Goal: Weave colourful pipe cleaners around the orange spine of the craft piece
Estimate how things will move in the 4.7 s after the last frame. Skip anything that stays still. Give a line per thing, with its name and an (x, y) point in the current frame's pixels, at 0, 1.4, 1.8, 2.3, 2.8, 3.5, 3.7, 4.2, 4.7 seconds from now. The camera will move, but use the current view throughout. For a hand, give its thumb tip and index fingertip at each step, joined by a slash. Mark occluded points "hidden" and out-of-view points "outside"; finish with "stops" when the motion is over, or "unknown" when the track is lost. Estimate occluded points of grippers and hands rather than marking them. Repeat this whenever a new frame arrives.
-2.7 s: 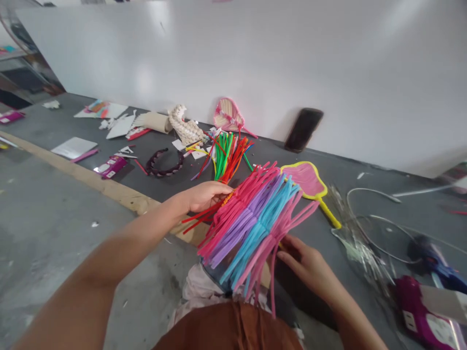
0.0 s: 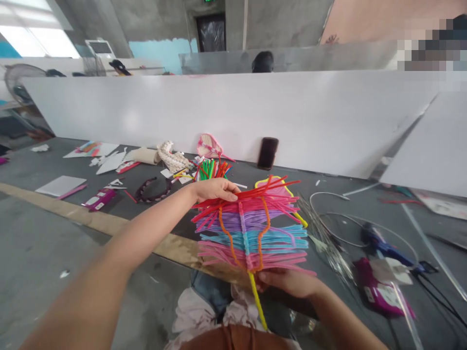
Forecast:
multicoloured pipe cleaner fan with yellow handle: (246, 231) (247, 240) stops
red pipe cleaner: hidden hidden hidden hidden hidden (238, 171) (251, 173) (274, 213) (275, 213)
left hand: (240, 202)/(243, 202) (243, 245)/(236, 219) (244, 244)/(236, 219) (239, 241)/(232, 218) (245, 242)/(240, 223) (248, 244)/(243, 225) (237, 232)/(239, 224) (239, 226)/(241, 222) (239, 227)/(242, 221)
right hand: (262, 275)/(254, 284) (247, 238)/(249, 217) (248, 236)/(249, 217) (249, 234)/(250, 216) (250, 217)/(246, 212) (223, 181)/(221, 182) (239, 178)/(236, 180) (261, 216)/(257, 218) (259, 216)/(258, 219)

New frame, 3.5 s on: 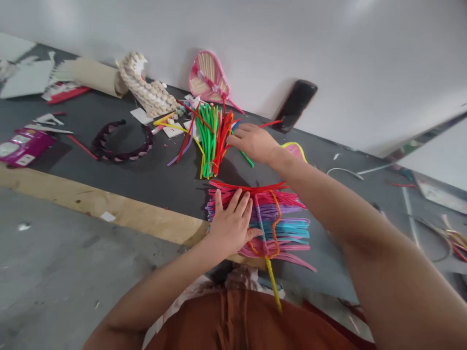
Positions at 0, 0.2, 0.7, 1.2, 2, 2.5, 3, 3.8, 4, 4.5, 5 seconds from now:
multicoloured pipe cleaner fan with yellow handle: (261, 225) (261, 225) (261, 225) (261, 225) (262, 220) (261, 219) (264, 218) (264, 221) (263, 220) (263, 219) (268, 218)
red pipe cleaner: (255, 130) (277, 137) (294, 192) (293, 191) (285, 188) (277, 185) (281, 185) (279, 190) (287, 180) (311, 181) (315, 182)
pink pipe cleaner: hidden hidden hidden hidden hidden hidden hidden hidden (260, 183) (313, 155) (284, 185)
left hand: (261, 226)/(253, 202) (250, 213)/(249, 202) (248, 204)/(249, 197) (248, 204)/(251, 196) (241, 188)/(236, 192) (241, 189)/(237, 190) (236, 189)/(241, 190) (243, 194)/(238, 193) (244, 200)/(240, 194) (243, 199)/(240, 194) (257, 192)/(257, 179)
right hand: (232, 142)/(227, 143) (259, 142)/(251, 144) (277, 194)/(270, 194) (273, 193)/(269, 194) (268, 192)/(259, 191) (259, 190)/(256, 190) (263, 187)/(265, 191) (260, 192)/(256, 194) (270, 179)/(266, 183) (295, 166)/(296, 169) (296, 179)/(285, 177)

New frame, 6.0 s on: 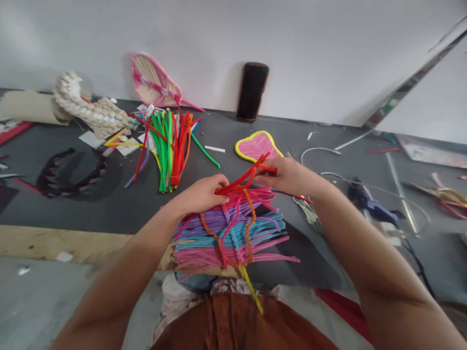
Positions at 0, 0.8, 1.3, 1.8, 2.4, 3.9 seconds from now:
red pipe cleaner: (283, 176) hidden hidden (281, 170) (264, 168) (288, 207)
pink pipe cleaner: (243, 193) (302, 192) (264, 212) (312, 104) (135, 141) (141, 146)
left hand: (228, 199)/(228, 191) (228, 200)/(232, 191) (228, 198)/(233, 191) (205, 152)/(216, 132) (131, 142)/(114, 126) (237, 230)/(225, 199)
right hand: (258, 180)/(256, 182) (274, 192)/(265, 190) (243, 210)/(232, 210) (240, 131)/(234, 132) (227, 170)/(221, 162) (257, 199)/(244, 188)

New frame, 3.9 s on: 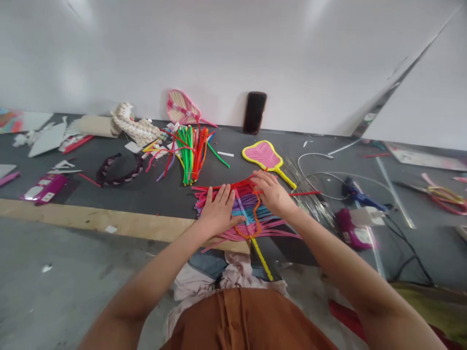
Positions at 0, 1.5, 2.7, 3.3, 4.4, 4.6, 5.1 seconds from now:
red pipe cleaner: (285, 193) (283, 179) (277, 175) (273, 177) (277, 177) (277, 177) (281, 179)
left hand: (244, 215)/(233, 191) (232, 187)/(232, 189) stops
right hand: (259, 188)/(249, 180) (251, 184)/(248, 188) (248, 187)/(247, 190) (249, 185)/(248, 189) (245, 188)/(245, 190) (245, 187)/(243, 190) (248, 181)/(244, 188)

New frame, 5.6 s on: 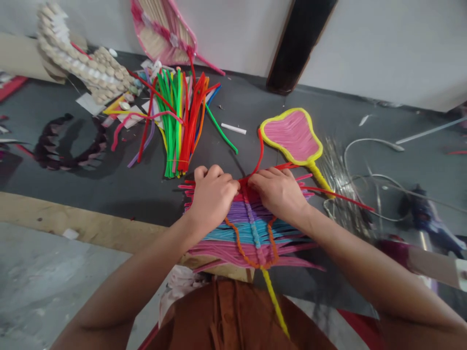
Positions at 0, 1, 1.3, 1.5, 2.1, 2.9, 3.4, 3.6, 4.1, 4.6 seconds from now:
red pipe cleaner: (305, 188) (270, 186) (231, 188) (224, 186) (230, 188) (231, 186) (245, 182) (245, 185) (242, 180) (239, 180)
left hand: (236, 187)/(235, 194) (202, 183)/(203, 190) (167, 186)/(169, 188) (165, 191)/(169, 189) (188, 193)/(187, 189) (209, 190)/(212, 177) (228, 193)/(226, 197) (228, 192)/(228, 188) (233, 186)/(237, 184) (235, 185)/(235, 185)
right hand: (258, 184)/(252, 187) (243, 225)/(238, 211) (245, 225)/(238, 213) (260, 210)/(247, 202) (259, 190)/(255, 184) (278, 194)/(275, 184) (268, 184)/(265, 180) (254, 185)/(249, 182) (250, 183)/(244, 179) (248, 182)/(243, 172)

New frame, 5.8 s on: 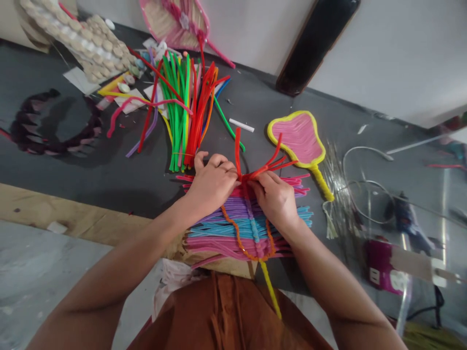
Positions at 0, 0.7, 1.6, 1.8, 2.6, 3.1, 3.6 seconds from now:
red pipe cleaner: (242, 176) (242, 172) (242, 175) (245, 174) (249, 171) (253, 175) (255, 183)
right hand: (252, 180)/(248, 180) (249, 181)/(246, 181) (252, 179)/(248, 179) (251, 179)/(246, 179) (253, 177)/(247, 170) (255, 174)/(255, 181) (249, 183)/(246, 183)

